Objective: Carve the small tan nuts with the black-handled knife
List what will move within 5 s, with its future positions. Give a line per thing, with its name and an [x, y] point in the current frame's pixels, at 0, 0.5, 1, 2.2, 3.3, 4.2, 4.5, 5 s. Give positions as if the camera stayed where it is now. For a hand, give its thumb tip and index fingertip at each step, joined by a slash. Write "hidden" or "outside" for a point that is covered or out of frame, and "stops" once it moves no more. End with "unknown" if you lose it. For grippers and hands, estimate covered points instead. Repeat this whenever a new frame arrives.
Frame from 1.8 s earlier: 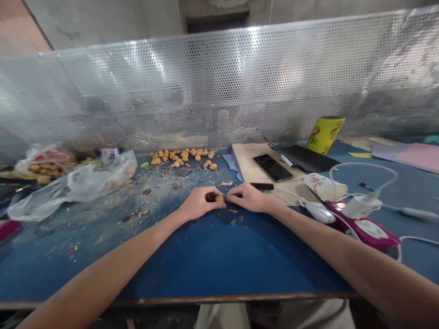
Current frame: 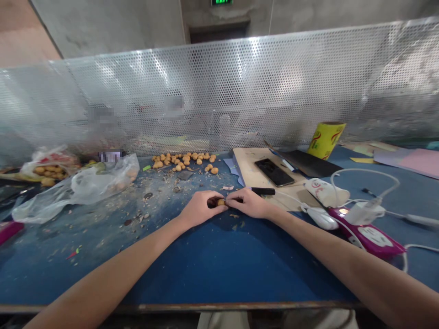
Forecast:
right hand: [227, 202]/[229, 210] [229, 204]/[239, 211] [229, 201]/[232, 210] [227, 201]/[221, 203] [228, 201]/[222, 204] [230, 200]/[223, 201] stops

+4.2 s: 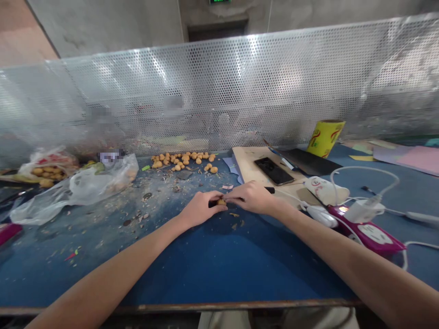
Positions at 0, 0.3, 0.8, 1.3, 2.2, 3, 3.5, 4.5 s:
right hand: [229, 199]/[223, 200] [230, 198]/[224, 200] [230, 199]/[225, 200] [231, 199]/[230, 203] [232, 198]/[228, 201] [230, 197]/[230, 201] [229, 199]/[231, 203] [231, 200]/[236, 205]

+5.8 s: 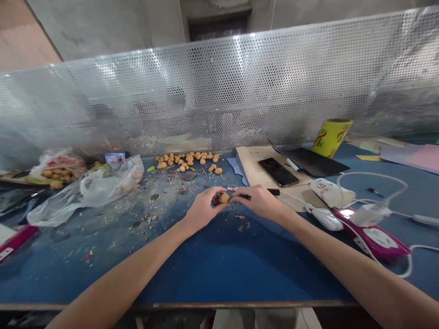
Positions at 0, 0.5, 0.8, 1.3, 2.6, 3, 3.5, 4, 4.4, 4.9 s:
small carving blade: [231, 197] [230, 201] [230, 200] hidden hidden [232, 199] [232, 202] stops
left hand: [229, 206]/[227, 193] [229, 207]/[227, 198] [229, 207]/[228, 198] [232, 211]/[226, 204] [231, 208]/[227, 198] [234, 208]/[232, 200] [232, 208]/[232, 199] [233, 211]/[231, 205] stops
right hand: [234, 197]/[232, 200] [234, 200]/[233, 203] [236, 198]/[231, 203] [238, 202]/[237, 210] [240, 199]/[237, 203] [239, 199]/[238, 208] [237, 201]/[236, 209] stops

